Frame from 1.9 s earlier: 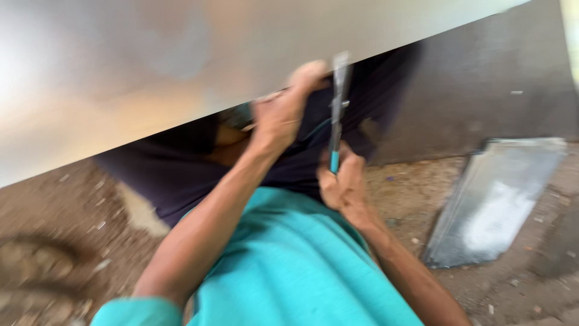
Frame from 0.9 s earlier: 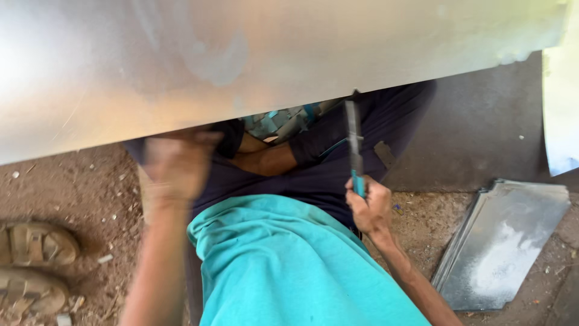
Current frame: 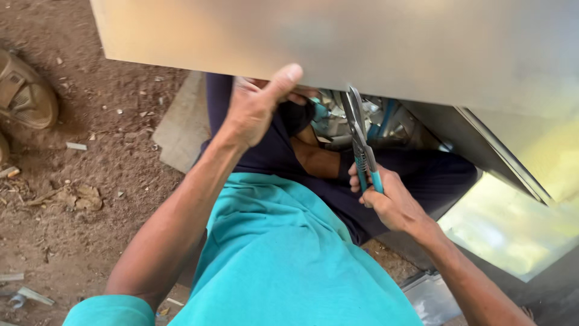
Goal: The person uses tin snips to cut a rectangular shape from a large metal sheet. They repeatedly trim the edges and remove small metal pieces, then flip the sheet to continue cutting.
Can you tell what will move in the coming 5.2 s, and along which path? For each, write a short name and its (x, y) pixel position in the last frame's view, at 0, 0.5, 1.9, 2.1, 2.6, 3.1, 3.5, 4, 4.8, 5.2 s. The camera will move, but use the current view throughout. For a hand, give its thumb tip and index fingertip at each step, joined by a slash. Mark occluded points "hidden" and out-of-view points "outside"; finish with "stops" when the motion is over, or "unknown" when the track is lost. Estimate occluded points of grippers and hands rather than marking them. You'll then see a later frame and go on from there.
tin snips with teal handles: (361, 143) (374, 138) (392, 205) stops
large smooth metal sheet: (335, 41) (343, 48) (335, 26) (328, 19) (356, 14) (401, 4) (368, 10) (433, 61) (432, 54) (438, 63)
small dark metal marking gauge: (418, 194) (418, 194) (418, 194) (418, 194) (393, 165) (404, 100) (415, 140) (455, 162) (478, 165) (441, 155)
left hand: (293, 70)/(302, 71) (309, 72)/(320, 75) (426, 90)/(417, 88) (417, 87)/(415, 80) (409, 95)/(405, 91) (383, 137)/(391, 132) (265, 54)/(257, 49) (415, 140)/(398, 153) (424, 140)/(401, 156) (427, 145)/(406, 157)
right hand: (368, 196)/(353, 174) (389, 183)/(384, 178) (389, 228)/(396, 227) (422, 190)/(441, 186) (415, 155)/(414, 144) (429, 109)/(428, 88) (428, 146)/(439, 137) (481, 171)/(491, 167) (516, 182)/(504, 166) (484, 177)/(484, 165)

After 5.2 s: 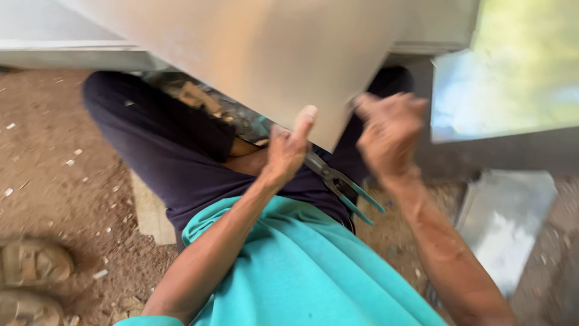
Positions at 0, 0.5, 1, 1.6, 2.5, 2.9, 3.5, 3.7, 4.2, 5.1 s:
tin snips with teal handles: (335, 179) (335, 179) (341, 198) (400, 182) (384, 196) (328, 171) (275, 146) (283, 145) (270, 131) (330, 150)
large smooth metal sheet: (271, 50) (253, 48) (283, 47) (324, 49) (352, 71) (268, 37) (232, 44) (235, 43) (236, 31) (224, 19)
small dark metal marking gauge: (356, 103) hidden hidden (365, 144) stops
left hand: (312, 115)/(313, 134) (304, 113)/(302, 111) (357, 118)/(357, 118) (418, 114)/(412, 114) (408, 131)/(400, 124) (208, 120)/(207, 116) (209, 134)/(214, 134) (212, 132)/(217, 135) (228, 132)/(227, 139) (227, 113)/(226, 102)
right hand: (374, 105)/(361, 98) (353, 167)/(344, 160) (353, 223)/(355, 210) (401, 227)/(382, 204) (380, 233)/(373, 230) (355, 211)/(338, 195) (306, 187)/(292, 175) (308, 182)/(308, 183) (300, 170)/(298, 169) (346, 182)/(344, 181)

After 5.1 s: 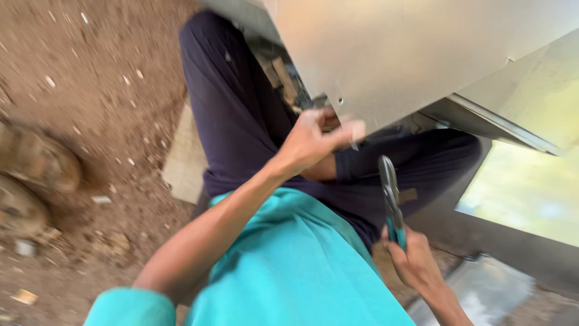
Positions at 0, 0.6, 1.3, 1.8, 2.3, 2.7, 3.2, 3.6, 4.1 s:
tin snips with teal handles: (392, 204) (350, 162) (357, 156) (401, 239) (413, 234) (414, 223) (386, 185) (382, 177) (360, 223)
large smooth metal sheet: (403, 50) (87, 141) (181, 119) outside outside outside (562, 204) (465, 160) (503, 160)
left hand: (356, 127)/(354, 115) (266, 136)/(270, 121) (276, 97)/(270, 114) (454, 197)/(446, 197) (471, 206)/(465, 202) (460, 199)/(452, 197) (373, 149)/(363, 152) (361, 138)/(356, 139) (370, 152)/(366, 130)
right hand: (389, 240)/(386, 237) (371, 206)/(353, 189) (385, 196)/(384, 196) (380, 270)/(376, 241) (391, 261)/(387, 240) (384, 251)/(379, 237) (399, 235)/(389, 221) (395, 221)/(390, 220) (373, 264)/(383, 258)

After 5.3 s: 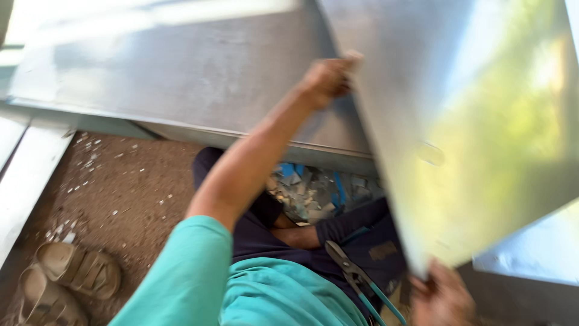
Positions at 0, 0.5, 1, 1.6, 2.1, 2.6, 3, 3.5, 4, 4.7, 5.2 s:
large smooth metal sheet: (470, 118) (388, 125) (519, 186) stops
large scratched metal sheet: (538, 249) (538, 249) (538, 249) (538, 249) (573, 249) outside outside outside (371, 122) (356, 142) (354, 164)
small dark metal marking gauge: (383, 251) (383, 251) (383, 251) (383, 251) (383, 251) (383, 251) (383, 251) (383, 251) (383, 251) (412, 262) (482, 256)
left hand: (360, 49)/(357, 65) (331, 183)/(335, 201) (254, 114)/(243, 117) (253, 84)/(238, 61) (314, 174)/(315, 173) (516, 238)/(499, 251) outside outside (330, 184)/(328, 190) (390, 226)/(402, 200) (387, 204)/(432, 201)
right hand: (435, 265)/(431, 263) (541, 301)/(536, 301) (484, 150)/(500, 133) (443, 154)/(465, 136) (507, 283)/(497, 286) outside outside outside (498, 299)/(497, 298) (423, 274)/(422, 260) (482, 260)/(490, 254)

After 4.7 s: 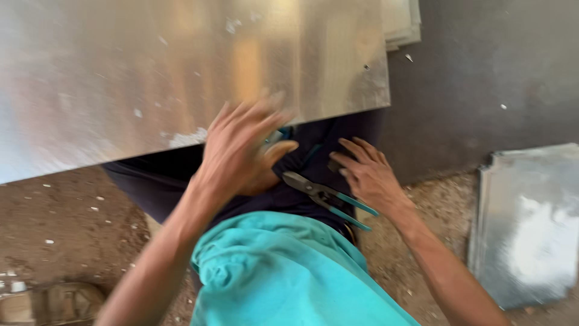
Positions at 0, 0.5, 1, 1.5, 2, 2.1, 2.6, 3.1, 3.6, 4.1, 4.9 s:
tin snips with teal handles: (324, 196) (324, 196) (324, 196) (324, 196) (324, 196) (324, 196) (324, 196) (306, 181) (272, 181) (311, 165) (335, 176)
large scratched metal sheet: (190, 68) (218, 94) (217, 95) (215, 95) (216, 103) (208, 105) (245, 82) (149, 148) (163, 146) (182, 140) (216, 119)
small dark metal marking gauge: (336, 164) (394, 126) (409, 132) (395, 116) (414, 124) (407, 116) (371, 151) stops
left hand: (289, 150)/(288, 114) (283, 120)/(325, 92) (288, 119)/(329, 92) (289, 124)/(325, 90) (292, 122)/(329, 90) (290, 142)/(323, 98) (277, 112)/(281, 105) (185, 210)/(182, 191) (206, 209)/(216, 188) (214, 174)/(225, 165) (299, 134)/(308, 130)
right hand: (349, 172)/(343, 158) (395, 130)/(400, 120) (390, 117)/(388, 116) (392, 121)/(396, 112) (392, 124)/(400, 113) (401, 129)/(409, 119) (344, 218)/(344, 186) (336, 215)/(325, 202) (299, 209)/(294, 203) (329, 216)/(319, 200) (324, 221)/(318, 208)

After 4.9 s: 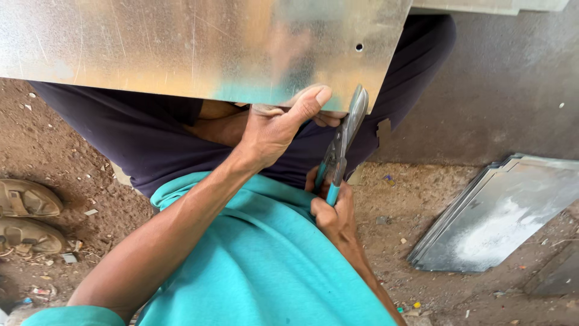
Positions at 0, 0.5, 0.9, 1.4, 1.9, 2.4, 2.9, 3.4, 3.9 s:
tin snips with teal handles: (341, 149) (337, 140) (337, 127) (370, 158) (384, 140) (393, 117) (368, 152) (298, 148) (277, 140)
large scratched metal sheet: (208, 47) (205, 46) (196, 39) (190, 7) outside outside (221, 13) (175, 55) (163, 58)
left hand: (321, 97)/(332, 91) (308, 102)/(314, 95) (308, 104)/(311, 98) (381, 122)/(381, 80) (363, 73)/(367, 68) (419, 65)/(422, 62) (359, 83)/(363, 82) (204, 145)/(193, 115) (197, 149)/(190, 117)
right hand: (317, 201)/(312, 181) (306, 182)/(304, 169) (301, 165)/(297, 161) (358, 196)/(358, 197) (353, 187)/(346, 153) (359, 163)/(351, 142) (352, 201)/(344, 194) (322, 195)/(308, 174) (300, 178)/(303, 175)

